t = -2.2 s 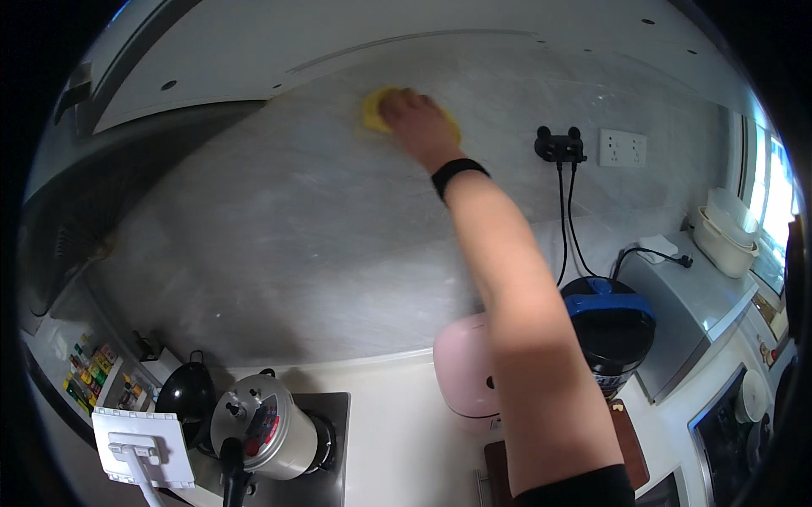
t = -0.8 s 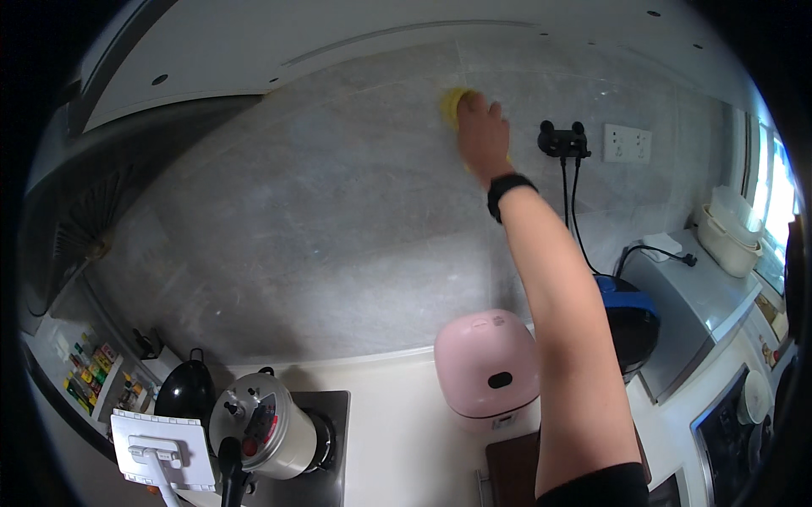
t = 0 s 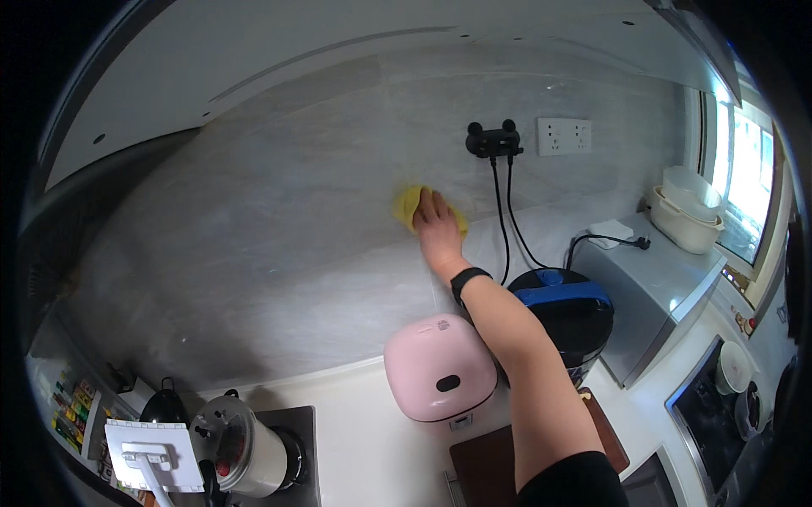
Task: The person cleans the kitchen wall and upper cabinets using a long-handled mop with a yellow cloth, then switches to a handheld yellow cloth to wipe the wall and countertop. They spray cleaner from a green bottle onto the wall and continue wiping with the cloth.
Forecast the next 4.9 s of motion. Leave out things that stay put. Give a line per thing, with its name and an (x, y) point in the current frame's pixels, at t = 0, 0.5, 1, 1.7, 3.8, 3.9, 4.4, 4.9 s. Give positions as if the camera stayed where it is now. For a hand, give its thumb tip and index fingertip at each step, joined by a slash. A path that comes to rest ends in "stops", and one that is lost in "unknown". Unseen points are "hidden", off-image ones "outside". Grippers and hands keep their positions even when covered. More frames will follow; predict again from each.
yellow cloth: (416, 207) (464, 145) (411, 243) (400, 167) (388, 86) (324, 115) (382, 97) (382, 249)
long-handled flat mop with white head: (148, 472) (155, 470) (153, 470) (159, 468) (150, 482) (147, 474) (161, 459) (171, 495)
right hand: (426, 224)/(418, 207) (479, 158)/(469, 141) (425, 244)/(414, 230) (420, 188)/(403, 169) (386, 105)/(385, 91) (339, 131)/(325, 118) (365, 108)/(367, 93) (399, 249)/(382, 244)

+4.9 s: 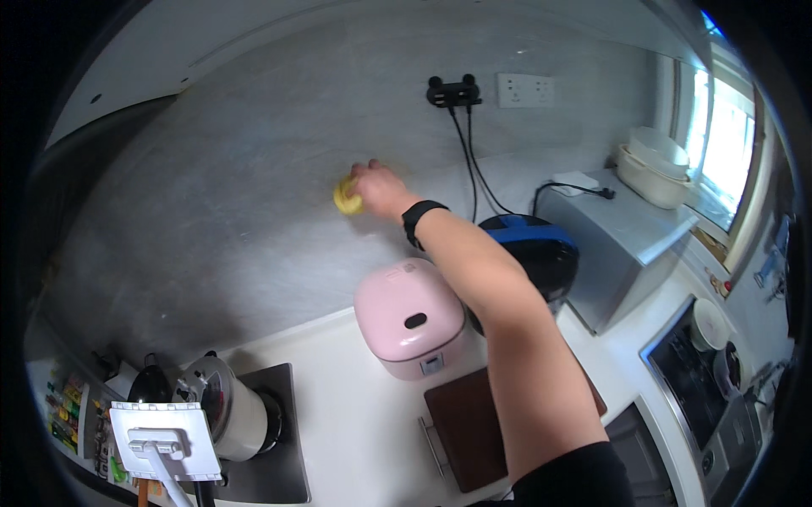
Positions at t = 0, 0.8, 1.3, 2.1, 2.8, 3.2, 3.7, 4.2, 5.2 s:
yellow cloth: (348, 196) (586, 343) outside outside hidden hidden hidden hidden hidden
long-handled flat mop with white head: (157, 464) (224, 491) (431, 436) outside hidden hidden hidden outside outside
spray bottle with green trigger: (118, 472) (118, 472) (118, 472) (118, 472) (118, 472) (118, 472) (126, 472) outside hidden
right hand: (364, 196)/(348, 192) (592, 288)/(565, 294) outside outside outside outside/(139, 487) (134, 471)/(133, 453) outside unknown

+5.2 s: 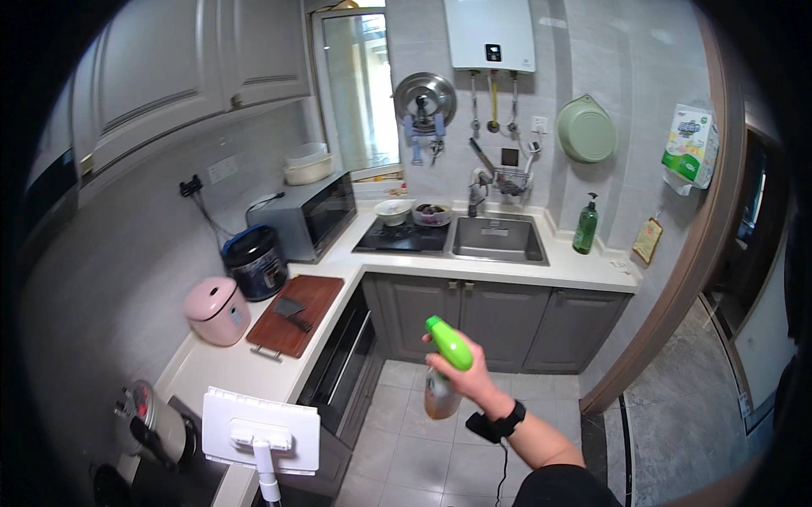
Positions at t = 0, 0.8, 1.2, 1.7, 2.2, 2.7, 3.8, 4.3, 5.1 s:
yellow cloth: hidden hidden hidden hidden (376, 293) (354, 298) (416, 208) (490, 220) (510, 229)
long-handled flat mop with white head: (265, 469) (325, 316) (352, 265) (337, 224) (332, 242) (310, 256) (384, 159) (516, 160) (562, 166)
spray bottle with green trigger: (443, 374) (525, 113) (511, 73) (506, 57) (456, 139) (353, 229) (372, 211) stops
left hand: outside (309, 411)/(307, 401) (345, 350)/(341, 340) (374, 293)/(368, 293) (368, 292)/(362, 292) (350, 299)/(344, 299) (413, 216)/(406, 203) (487, 204)/(488, 194) (460, 221)/(471, 219)
right hand: (430, 357)/(431, 336) (514, 74)/(521, 72) (498, 41)/(505, 41) (502, 34)/(508, 35) (449, 113)/(445, 109) (342, 221)/(345, 216) (392, 274)/(392, 276) (500, 231)/(499, 231) (543, 208)/(542, 212)

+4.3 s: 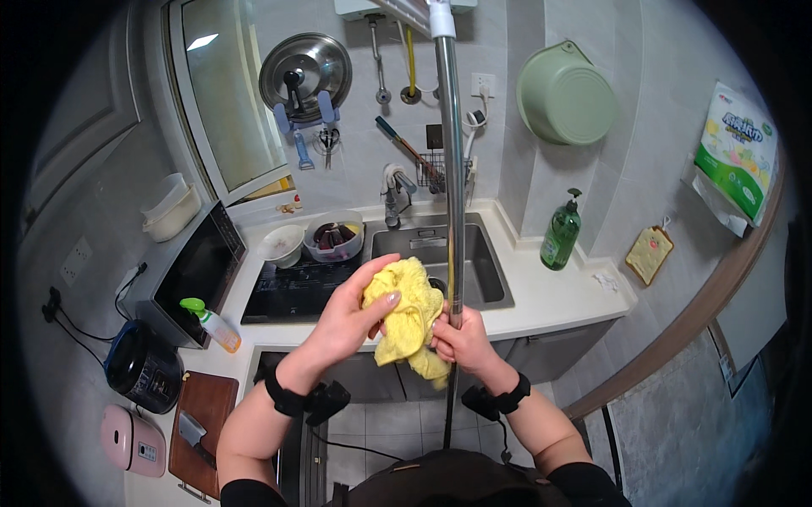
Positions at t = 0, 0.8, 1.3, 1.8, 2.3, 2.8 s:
yellow cloth: (409, 314) (451, 331) (476, 354) (419, 330) (339, 238) (447, 254)
long-handled flat mop with white head: (453, 165) (558, 184) (424, 166) (522, 180) (503, 286) (452, 331)
left hand: (397, 296)/(398, 260) (352, 322)/(373, 311) (472, 344)/(476, 319) (411, 254)/(417, 265) (347, 178)/(356, 186) (453, 227)/(470, 214)
right hand: (432, 322)/(430, 321) (517, 280)/(515, 287) (471, 308)/(475, 314) (507, 302)/(512, 305) (519, 424)/(531, 435) (489, 430)/(504, 441)

